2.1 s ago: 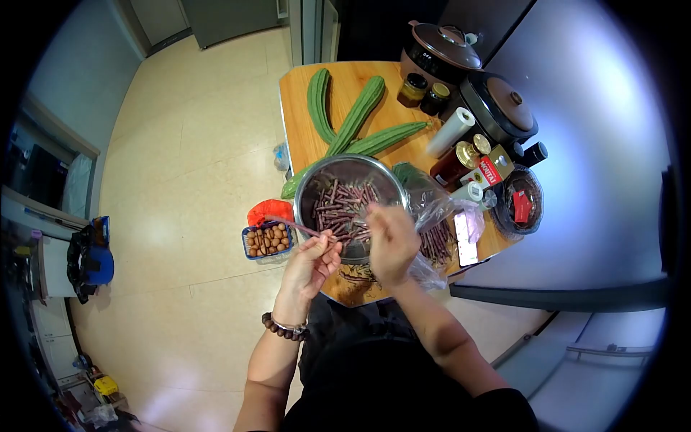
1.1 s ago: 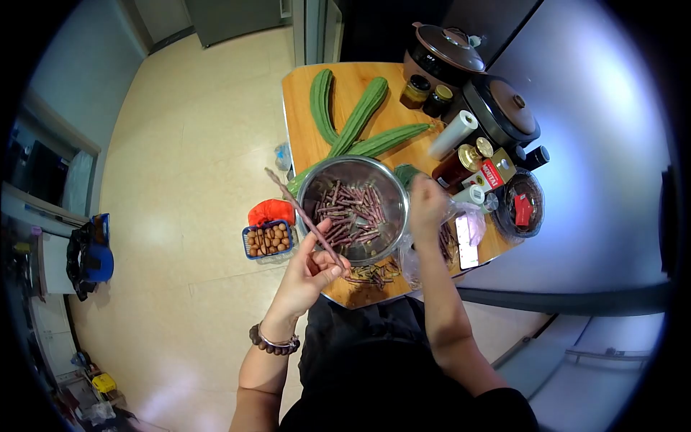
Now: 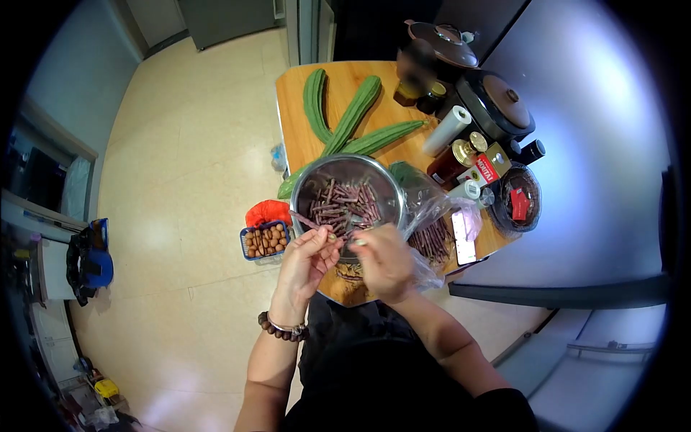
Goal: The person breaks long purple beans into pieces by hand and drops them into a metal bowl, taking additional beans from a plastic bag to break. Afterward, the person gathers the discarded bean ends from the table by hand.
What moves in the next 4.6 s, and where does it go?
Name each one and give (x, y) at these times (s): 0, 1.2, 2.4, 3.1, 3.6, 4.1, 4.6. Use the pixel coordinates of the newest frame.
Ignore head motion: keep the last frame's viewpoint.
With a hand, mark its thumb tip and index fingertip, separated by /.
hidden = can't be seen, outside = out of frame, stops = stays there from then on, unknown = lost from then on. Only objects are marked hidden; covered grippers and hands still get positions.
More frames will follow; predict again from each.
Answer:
long purple bean: (315, 227) (334, 245) (320, 232) (336, 240) (334, 248) (347, 240) hidden
left hand: (320, 229)/(330, 229) (347, 293)/(354, 253) (327, 238)/(335, 238) (329, 245)/(333, 241) (330, 245)/(331, 245) (322, 248)/(330, 252) (346, 279)/(348, 280)
right hand: (351, 246)/(353, 236) (384, 243)/(389, 238) (342, 266)/(347, 264) (342, 242)/(342, 236) (339, 255)/(340, 241) (352, 247)/(352, 235) (396, 232)/(393, 220)

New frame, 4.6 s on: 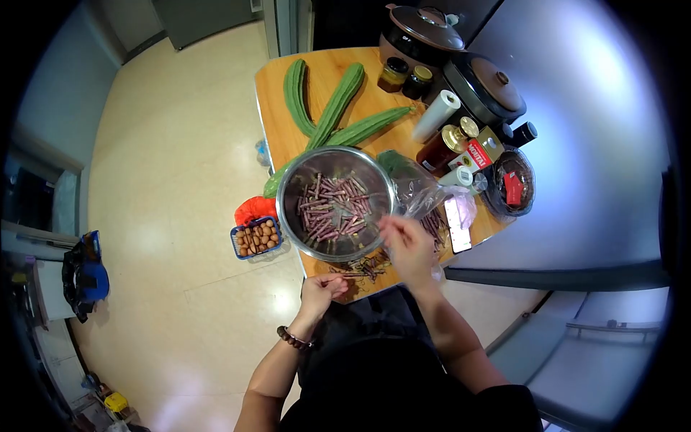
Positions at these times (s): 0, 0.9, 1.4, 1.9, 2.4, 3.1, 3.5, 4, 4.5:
long purple bean: hidden hidden hidden (464, 216) (480, 231) (345, 296) (286, 277) (326, 275) (306, 305)
left hand: (340, 277)/(342, 277) (424, 408)/(448, 393) (472, 358)/(484, 337) (451, 313)/(447, 292) (457, 295)/(450, 281) (406, 305)/(392, 287) (338, 294)/(323, 274) (348, 309)/(346, 284) (327, 338)/(321, 289)
right hand: (388, 229)/(385, 216) (440, 230)/(437, 220) (431, 218)/(434, 214) (473, 199)/(475, 199) (503, 243)/(504, 238) (425, 303)/(439, 293) (358, 301)/(360, 297) (358, 311)/(357, 311) (369, 283)/(361, 282)

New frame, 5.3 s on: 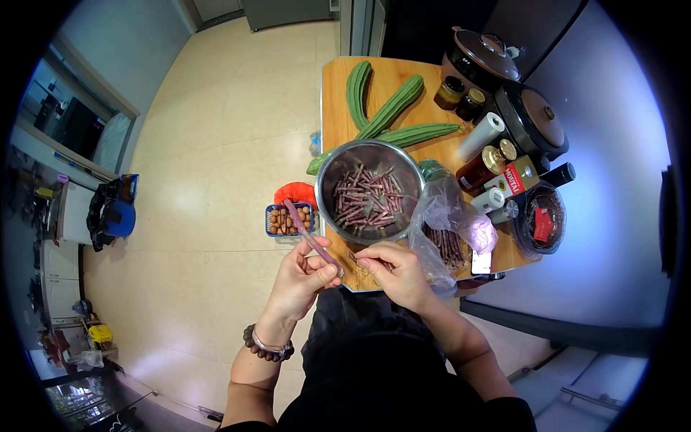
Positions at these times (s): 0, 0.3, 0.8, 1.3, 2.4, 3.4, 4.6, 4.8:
long purple bean: (311, 240) (308, 226) (306, 242) (287, 232) (306, 227) (332, 241) (340, 232) (346, 237)
left hand: (333, 264)/(328, 240) (353, 276)/(336, 238) (334, 242)/(338, 241) (320, 235)/(319, 221) (337, 241)/(334, 228) (352, 272)/(343, 223) (337, 231)/(342, 220) (349, 242)/(353, 229)
right hand: (363, 262)/(360, 256) (343, 266)/(340, 260) (350, 257)/(352, 250) (413, 231)/(417, 221) (351, 250)/(355, 238) (363, 266)/(363, 260) (358, 243)/(356, 217) (360, 244)/(360, 240)

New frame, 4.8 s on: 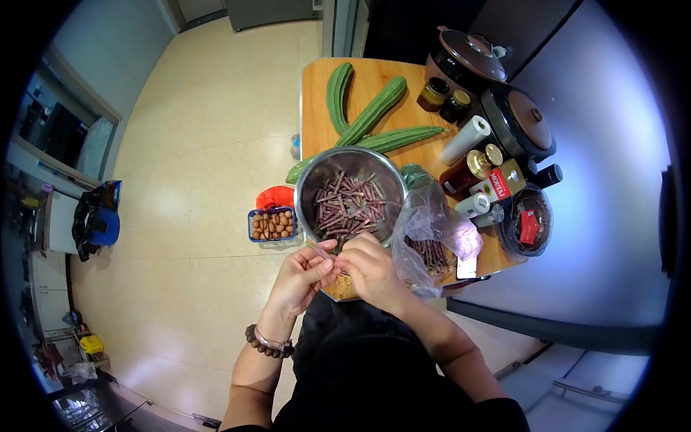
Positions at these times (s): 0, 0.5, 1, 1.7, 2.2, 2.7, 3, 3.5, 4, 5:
long purple bean: (326, 255) (330, 270) (341, 270) hidden hidden hidden hidden hidden hidden hidden
clear plastic bag of beans: (429, 237) (429, 237) (429, 237) (429, 237) (419, 241) (438, 236) (446, 234) (444, 230) (436, 232) (430, 233)
left hand: (329, 260)/(333, 244) (343, 291)/(340, 251) (352, 282)/(342, 242) (319, 269)/(323, 269) (374, 290)/(370, 278) (410, 259)/(418, 223) (420, 253)/(433, 216) (417, 249)/(434, 214) (408, 255)/(427, 221) (446, 289)/(449, 271)
right hand: (341, 263)/(340, 258) (369, 274)/(371, 273) (349, 275)/(350, 264) (379, 226)/(386, 215) (444, 262)/(434, 250) (460, 238)/(452, 235) (454, 232)/(457, 226) (461, 214)/(462, 210) (438, 231)/(440, 229) (454, 294)/(455, 272)

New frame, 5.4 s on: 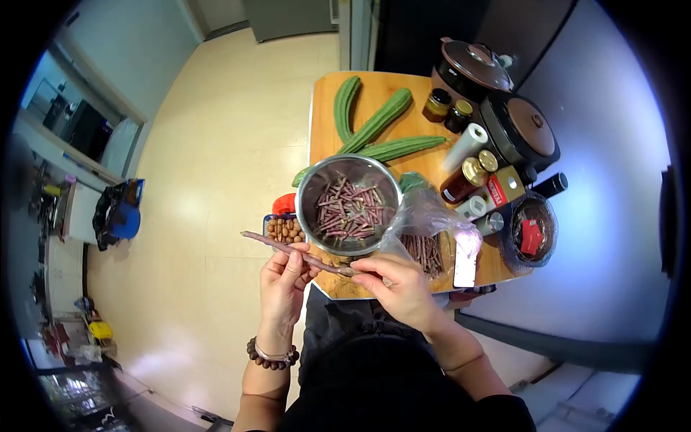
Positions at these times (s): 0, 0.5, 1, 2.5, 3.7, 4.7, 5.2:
long purple bean: (300, 255) (258, 263) (274, 247) (286, 259) (306, 263) (321, 232) (326, 223)
left hand: (293, 251)/(306, 245) (304, 277)/(298, 260) (310, 287)/(310, 272) (308, 268)/(305, 256) (324, 289)/(315, 241) (320, 228)/(328, 230) (335, 234)/(337, 222)
right hand: (356, 281)/(355, 262) (319, 284)/(318, 274) (323, 295)/(318, 290) (316, 276)/(314, 268) (347, 271)/(336, 264) (333, 240)/(331, 229) (337, 225)/(337, 210)

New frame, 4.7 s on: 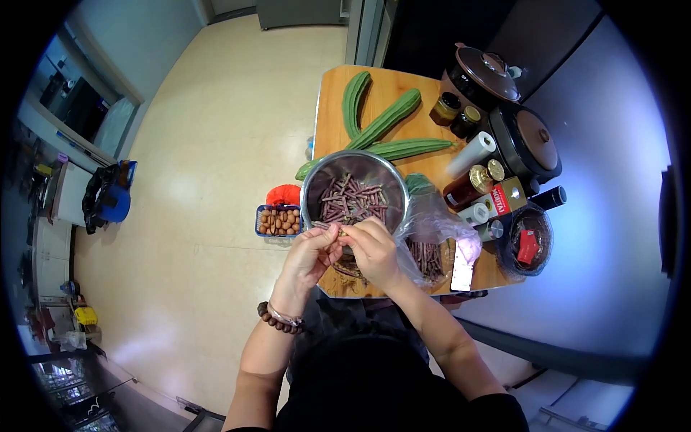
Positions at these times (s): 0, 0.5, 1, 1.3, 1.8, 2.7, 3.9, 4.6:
long purple bean: (333, 230) (337, 221) (346, 228) (347, 237) hidden hidden hidden hidden
metal bowl: (354, 201) (354, 201) (354, 201) (354, 201) (354, 201) (354, 203) (359, 200) (405, 211)
left hand: (330, 226)/(338, 228) (346, 233)/(348, 221) (338, 230)/(339, 228) (342, 232)/(344, 235) (337, 260)/(336, 256) (328, 243)/(332, 237) (338, 237)/(344, 239) (402, 264)/(422, 241)
right hand: (345, 239)/(346, 228) (349, 224)/(350, 209) (354, 235)/(353, 229) (352, 243)/(350, 236) (394, 197)/(396, 181) (351, 244)/(359, 225) (440, 258)/(439, 247) (440, 234)/(445, 227)

